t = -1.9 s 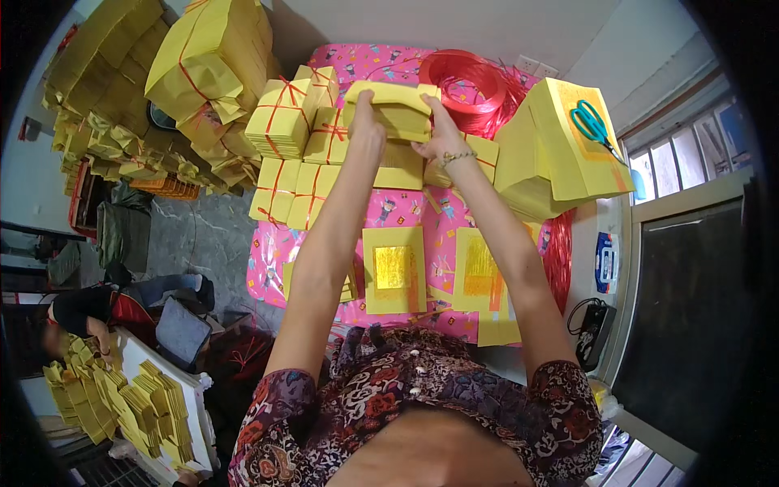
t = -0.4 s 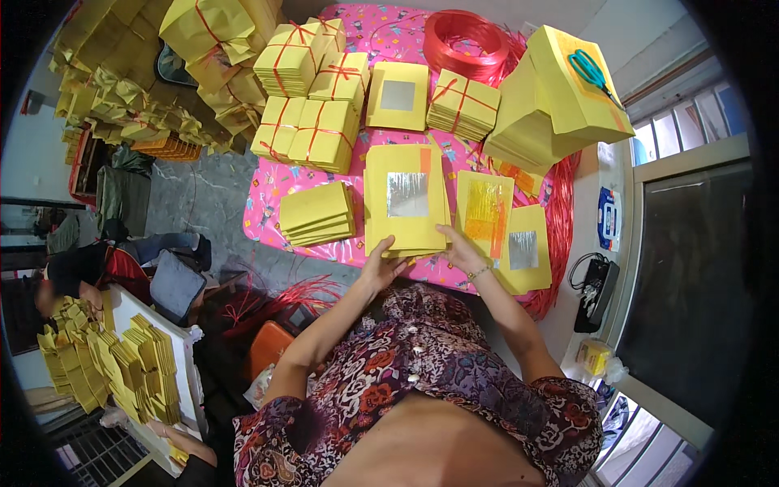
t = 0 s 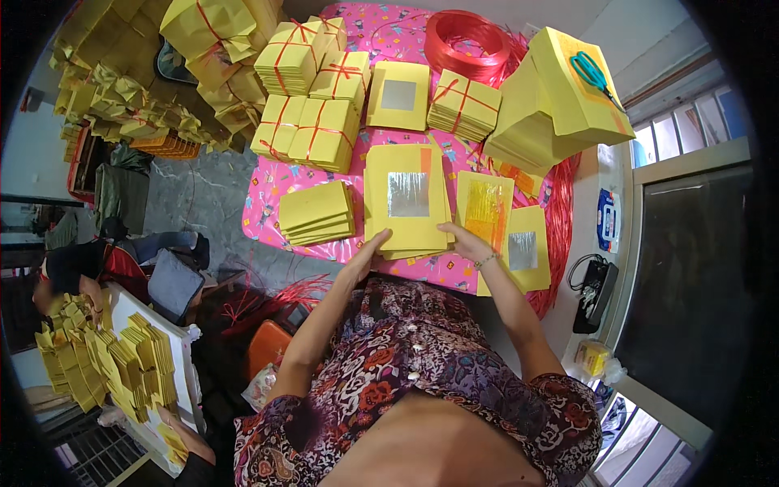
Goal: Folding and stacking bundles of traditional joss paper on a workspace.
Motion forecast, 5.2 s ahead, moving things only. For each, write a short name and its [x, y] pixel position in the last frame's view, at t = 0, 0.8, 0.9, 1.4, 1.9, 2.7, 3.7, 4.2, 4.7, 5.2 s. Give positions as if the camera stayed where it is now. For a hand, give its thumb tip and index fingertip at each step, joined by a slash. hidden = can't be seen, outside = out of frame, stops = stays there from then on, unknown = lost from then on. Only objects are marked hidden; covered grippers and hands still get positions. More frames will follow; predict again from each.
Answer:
stack of yellow joss paper with silver foil: [407, 198] [405, 205] [409, 203] [409, 204] [410, 205] [408, 199] [410, 197] [409, 196] [410, 195] [427, 188]
left hand: [388, 231]/[394, 237] [388, 241]/[392, 243] [391, 242]/[395, 243] [390, 241]/[394, 242] [391, 240]/[395, 242] [392, 236]/[398, 236] [413, 256]/[416, 228] [412, 231]/[408, 227] [414, 235]/[414, 228] [414, 204]/[412, 198]
right hand: [441, 223]/[432, 225] [429, 173]/[433, 165] [438, 185]/[437, 178] [440, 191]/[436, 184] [450, 197]/[451, 196] [442, 232]/[452, 226] [447, 231]/[457, 225] [458, 223]/[455, 227] [436, 210]/[438, 200] [415, 237]/[425, 207]

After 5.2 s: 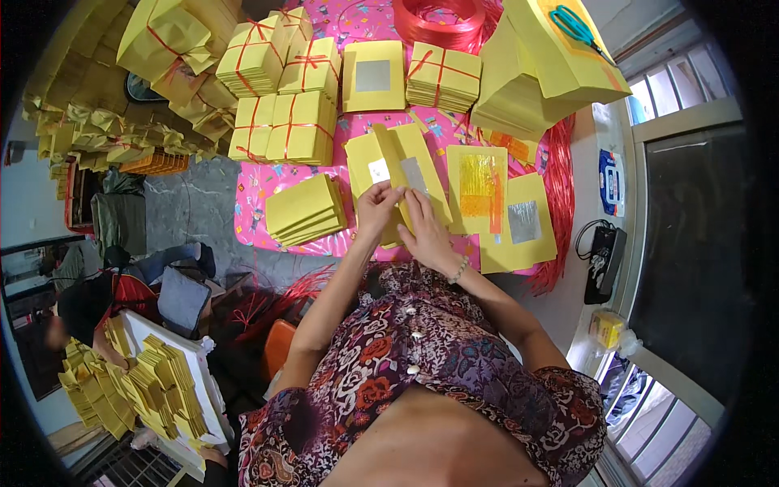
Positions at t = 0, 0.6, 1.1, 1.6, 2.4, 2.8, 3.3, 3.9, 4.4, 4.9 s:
stack of yellow joss paper with silver foil: [411, 170] [414, 173] [388, 175] stops
left hand: [400, 188]/[398, 182] [399, 186]/[403, 185] [401, 179]/[405, 179] [403, 179]/[407, 178] [404, 177]/[408, 177] stops
right hand: [405, 224]/[411, 191] [417, 185]/[411, 173] [418, 184]/[410, 172] [421, 180]/[414, 173] [421, 180]/[418, 174] [422, 178]/[419, 174] [424, 176]/[416, 173] stops

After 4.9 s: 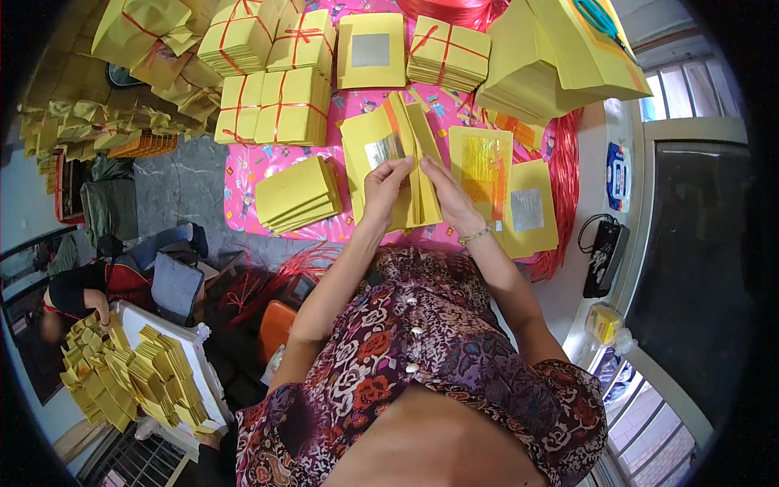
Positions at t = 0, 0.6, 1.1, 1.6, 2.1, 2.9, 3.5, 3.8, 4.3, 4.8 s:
stack of yellow joss paper with silver foil: [385, 156] [385, 155] [413, 150] [414, 150] [417, 151] [415, 152] [413, 152] stops
left hand: [408, 159]/[412, 164] [412, 161]/[414, 162] [408, 162]/[406, 168] [406, 163]/[407, 167] [404, 162]/[407, 167] [401, 161]/[403, 167] [405, 163]/[403, 169] [404, 162]/[401, 169] [392, 166]/[392, 170] [389, 168]/[388, 173]
right hand: [424, 160]/[410, 155] [427, 161]/[409, 158] [414, 175]/[406, 158] [416, 174]/[408, 156] [419, 172]/[412, 161] [420, 171]/[405, 163] [418, 172]/[402, 164] [418, 171]/[402, 164] [406, 178]/[394, 165] unknown

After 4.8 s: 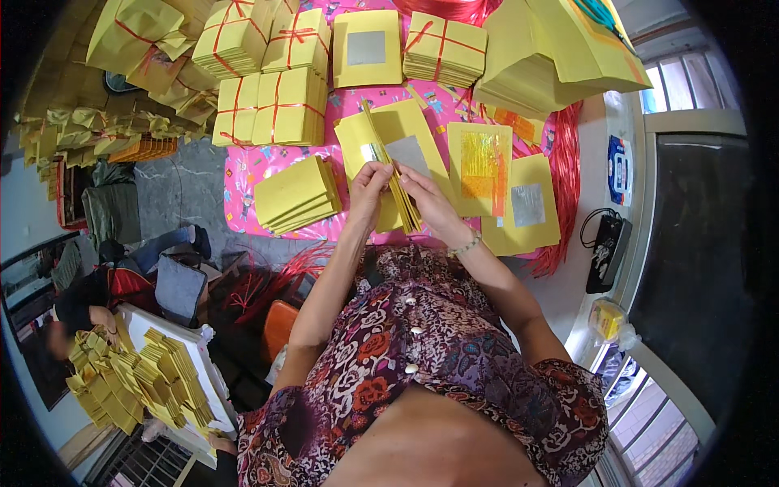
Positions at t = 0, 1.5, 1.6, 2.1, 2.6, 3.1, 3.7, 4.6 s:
small bundle of yellow joss paper sheets: [385, 161] [394, 152] [399, 147] [398, 154] [395, 180] [397, 157] stops
left hand: [388, 166]/[386, 171] [372, 166]/[357, 150] [375, 169]/[369, 156] [376, 167]/[377, 157] [376, 186]/[377, 175] [372, 180]/[357, 163] [371, 176]/[350, 155] [368, 178]/[351, 150]

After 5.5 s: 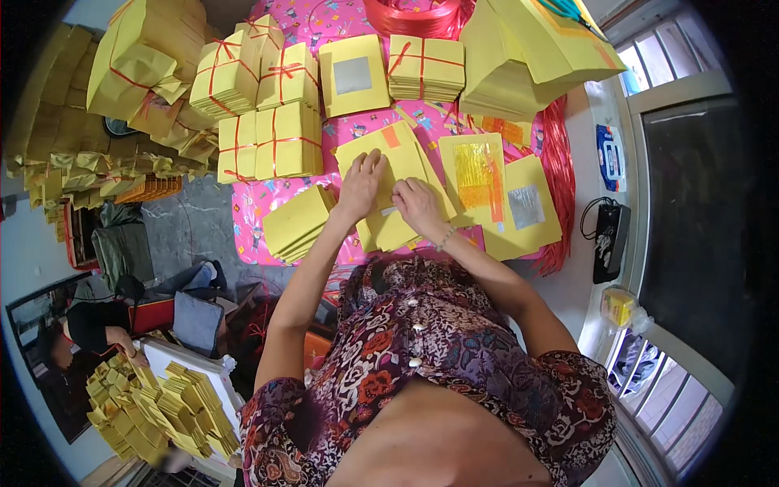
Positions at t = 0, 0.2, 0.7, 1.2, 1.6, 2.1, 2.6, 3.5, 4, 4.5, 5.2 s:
small bundle of yellow joss paper sheets: [385, 178] [387, 178] [389, 180] [394, 179] [398, 175] [404, 186] [431, 195] [418, 184] [409, 194] [415, 210] [464, 221]
yellow joss paper with gold foil and orange print: [475, 177] [475, 177] [475, 177] [475, 177] [475, 177] [475, 177] [475, 177] [470, 174] [471, 173] [546, 138] [544, 136]
left hand: [370, 189]/[381, 156] [367, 190]/[381, 156] [370, 190]/[381, 155] [374, 182]/[380, 149] [372, 178]/[369, 140] [391, 183]/[389, 155] [406, 184]/[400, 161] [384, 181]/[370, 165] [379, 195]/[364, 178] [383, 209]/[371, 194] [449, 217]/[444, 193]
right hand: [395, 198]/[399, 194] [396, 199]/[402, 195] [387, 202]/[397, 197] [403, 203]/[402, 205] [397, 182]/[399, 181] [424, 162]/[419, 163] [434, 193]/[423, 196] [486, 179]/[495, 175] [489, 172]/[502, 168] [565, 142]/[571, 144] [470, 199]/[460, 180]

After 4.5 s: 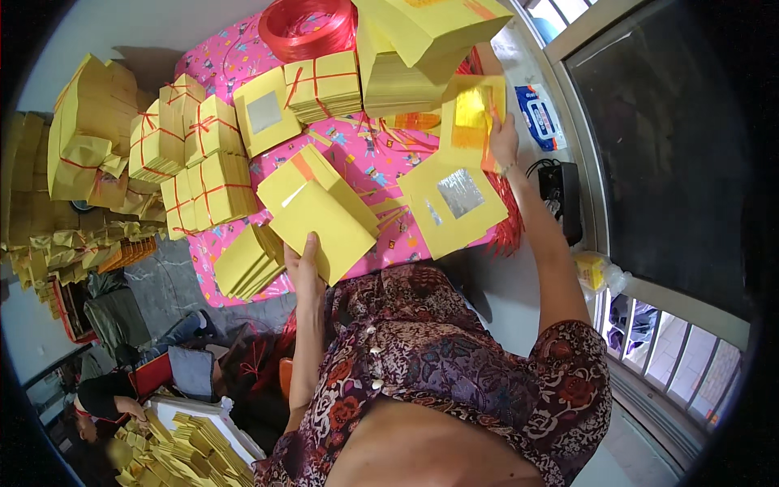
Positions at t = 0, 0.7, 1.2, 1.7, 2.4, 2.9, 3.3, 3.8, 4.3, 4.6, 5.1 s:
stack of yellow joss paper with silver foil: [299, 178] [299, 178] [311, 206] [309, 208] [306, 211] [309, 209] [303, 213] [306, 212] [303, 214] [303, 215] [308, 209]
small bundle of yellow joss paper sheets: [323, 231] [364, 232] [418, 186] [401, 191] stops
left hand: [312, 234]/[300, 222] [374, 227]/[366, 204] [313, 239]/[289, 228] [324, 227]/[303, 219] [315, 218]/[317, 219] [317, 221]/[313, 221] stops
right hand: [494, 118]/[502, 118] [394, 203]/[382, 187] [444, 174]/[446, 165] [359, 187]/[373, 169] [350, 192]/[349, 184] [353, 194]/[358, 178] [352, 199]/[347, 182] [354, 196]/[351, 179] [355, 201]/[348, 190] [355, 204]/[347, 193] [350, 191]/[350, 156]

